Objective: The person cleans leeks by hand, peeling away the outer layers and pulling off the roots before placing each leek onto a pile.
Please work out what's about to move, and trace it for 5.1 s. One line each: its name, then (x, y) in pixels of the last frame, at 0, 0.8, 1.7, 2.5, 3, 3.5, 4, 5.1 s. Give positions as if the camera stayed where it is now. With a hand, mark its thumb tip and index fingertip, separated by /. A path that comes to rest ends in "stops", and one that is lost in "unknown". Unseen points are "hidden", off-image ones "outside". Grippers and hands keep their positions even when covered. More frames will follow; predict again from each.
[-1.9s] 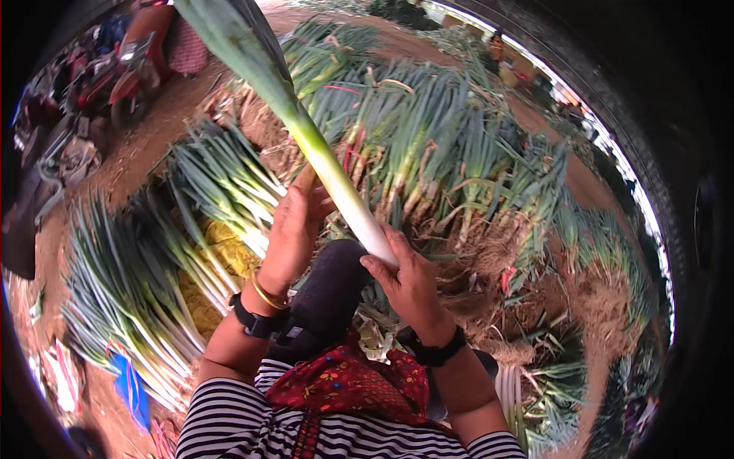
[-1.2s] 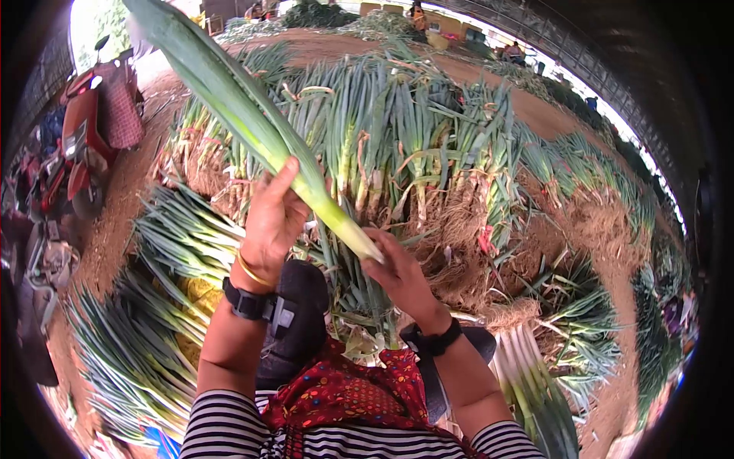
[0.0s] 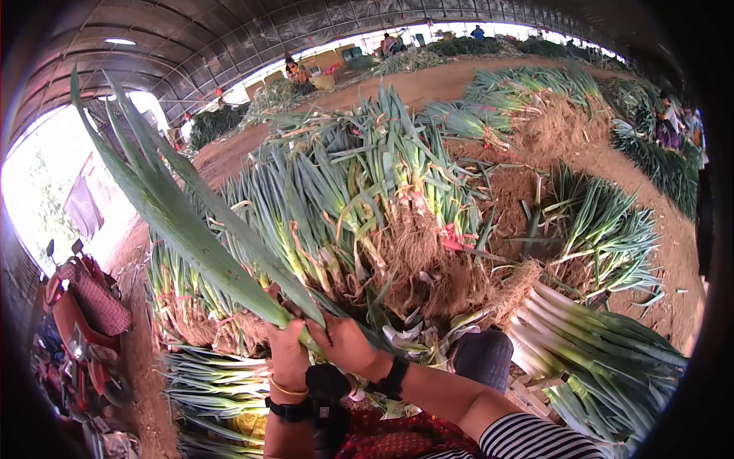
leek with long white stalk: (255, 298) (276, 308) (205, 340) (237, 339) (231, 338) (232, 329) (235, 331) (249, 339)
long outer leek leaf: (258, 250) (357, 270) (425, 274) (368, 297) stops
left hand: (285, 323)/(287, 298) (286, 314)/(304, 309) (171, 318)/(186, 316) (202, 312)/(211, 320) (194, 319)/(205, 327) (204, 306)/(208, 311) (201, 308)/(210, 320) (199, 313)/(208, 320)
right hand: (309, 325)/(312, 316) (350, 298)/(354, 316) (425, 314)/(436, 311) (336, 351)/(335, 353) (339, 351)/(337, 353) (358, 357)/(360, 338) (370, 352)/(365, 356) (371, 375)/(367, 373)

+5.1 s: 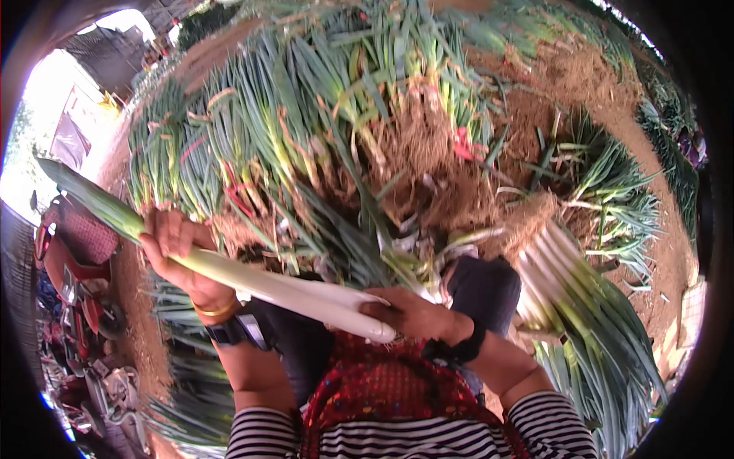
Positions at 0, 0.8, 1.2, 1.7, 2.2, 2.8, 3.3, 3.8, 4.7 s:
leek with long white stalk: (206, 263) (200, 242) (203, 248) (210, 256) (222, 263) (188, 307) (219, 355) stops
left hand: (140, 236)/(154, 243) (155, 210)/(161, 225) (161, 213)/(168, 227) (163, 228)/(170, 242) (158, 250)/(166, 265) (140, 301)/(145, 308) (281, 369)/(279, 364) (166, 249)/(174, 226) (292, 164)/(295, 161)
right hand: (365, 309)/(359, 302) (381, 279)/(376, 246) (366, 278)/(364, 256) (384, 272)/(370, 276) (387, 299)/(374, 310) (400, 292)/(411, 293) (389, 304)/(391, 298) (373, 246)/(382, 238) (377, 179)/(392, 160)

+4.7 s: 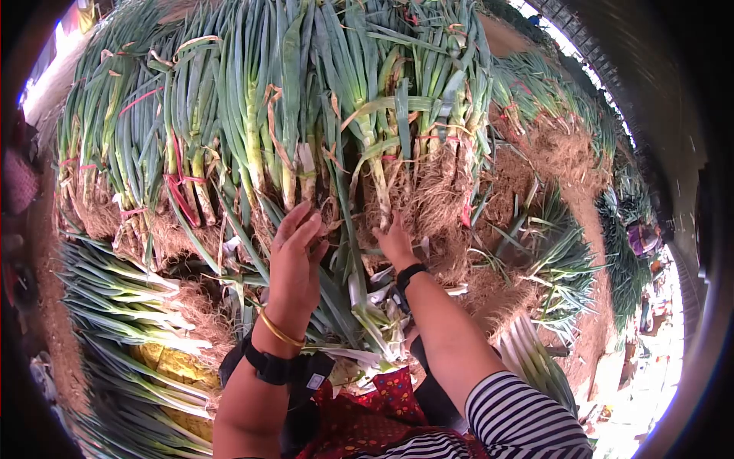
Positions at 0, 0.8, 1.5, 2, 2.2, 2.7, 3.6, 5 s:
thick leek with fanned leaves: (368, 132) (368, 236) (291, 221) (281, 223) (293, 218) (282, 232) (186, 229) (211, 229)
bent outer leek leaf: hidden hidden hidden (325, 227) (360, 219) (448, 243) (470, 323) hidden
left hand: (312, 219)/(308, 204) (316, 210)/(333, 203) (313, 293)/(304, 228) (292, 282)/(288, 236) (322, 287)/(292, 233) (294, 261)/(276, 218) (160, 219)/(165, 204) (192, 225)/(192, 208)
right hand: (376, 228)/(396, 209) (405, 387)/(407, 348) (350, 314)/(340, 295) (340, 287)/(339, 283) (359, 285)/(359, 287) (437, 281)/(418, 282) (504, 405)/(495, 412) (399, 393)/(408, 363)

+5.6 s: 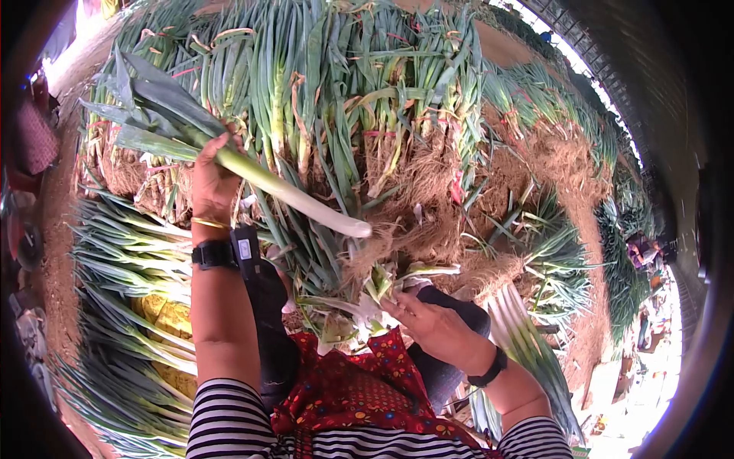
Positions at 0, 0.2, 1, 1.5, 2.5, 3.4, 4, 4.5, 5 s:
thick leek with fanned leaves: (233, 161) (253, 154) (310, 152) (304, 163) (258, 156) (238, 157) (252, 164) (255, 166) (264, 158)
narrow outer leek leaf: hidden hidden (327, 86) (441, 98) (318, 260) (318, 260) hidden hidden hidden
pale leek sheath: hidden hidden hidden hidden hidden (446, 227) (343, 279) (336, 277) (336, 277)
left hand: (226, 134)/(230, 122) (254, 134)/(253, 112) (322, 153)/(319, 135) (327, 147)/(300, 118) (250, 119)/(254, 119) (190, 127)/(218, 120) (219, 125)/(232, 129) (224, 124)/(238, 130) (239, 127)/(246, 131)
right hand: (403, 324)/(402, 319) (385, 322)/(399, 315) (340, 156)/(336, 171) (412, 166)/(396, 172) (346, 232)/(350, 223) (427, 247)/(417, 242) (361, 246)/(380, 215) (373, 242)/(372, 230) (391, 245)/(390, 236)

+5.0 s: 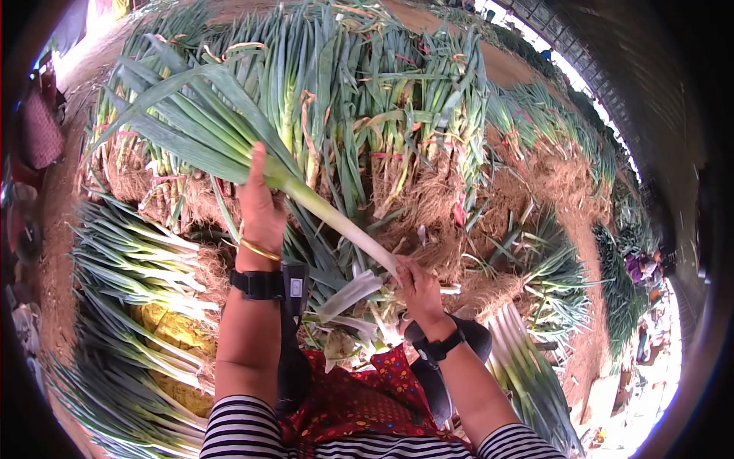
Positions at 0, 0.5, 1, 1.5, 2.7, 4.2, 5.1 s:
thick leek with fanned leaves: (281, 178) (333, 196) (333, 199) (312, 189) (306, 181) (299, 185) (282, 183)
broad outer leek leaf: hidden (320, 116) (365, 68) (464, 118) hidden hidden hidden
left hand: (258, 146)/(263, 150) (317, 170)/(334, 158) (310, 177)/(341, 169) (320, 160)/(314, 144) (270, 149)/(307, 150) (307, 152)/(305, 181) (290, 146)/(290, 163)
right hand: (401, 266)/(399, 257) (357, 231)/(367, 207) (363, 192)/(356, 214) (422, 194)/(406, 204) (345, 212)/(341, 212) (468, 251)/(458, 244) (380, 281)/(377, 275)

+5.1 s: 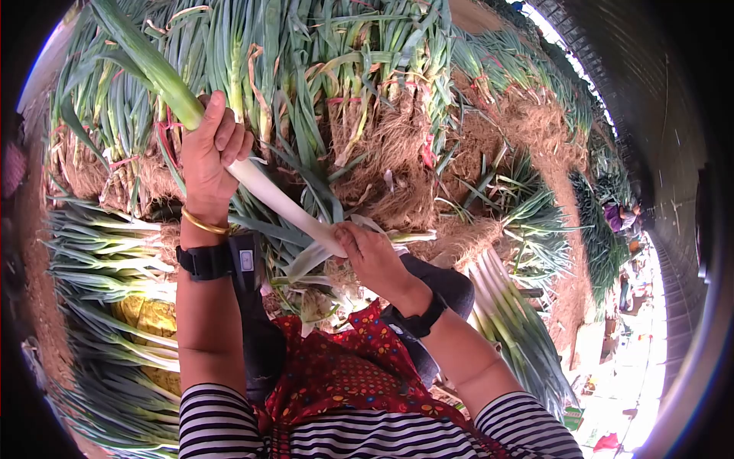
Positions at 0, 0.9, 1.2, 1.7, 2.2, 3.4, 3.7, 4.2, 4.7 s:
thick leek with fanned leaves: (212, 138) (230, 157) (235, 144) (229, 155) (231, 159) (197, 156) (205, 155) (193, 168) (101, 268)
left hand: (214, 94)/(216, 113) (221, 113)/(228, 122) (208, 103)/(225, 114) (210, 102)/(215, 117) (219, 133)/(228, 134) (174, 113)/(177, 130) (176, 124)/(186, 132) (178, 128)/(187, 149) (78, 232)/(85, 243)
right hand: (339, 235)/(336, 228) (329, 280)/(318, 277) (333, 267)/(313, 283) (331, 268)/(323, 273) (330, 268)/(326, 274) (333, 277)/(323, 282) (329, 295)/(313, 289) (343, 246)/(340, 216) (341, 355)/(331, 355)

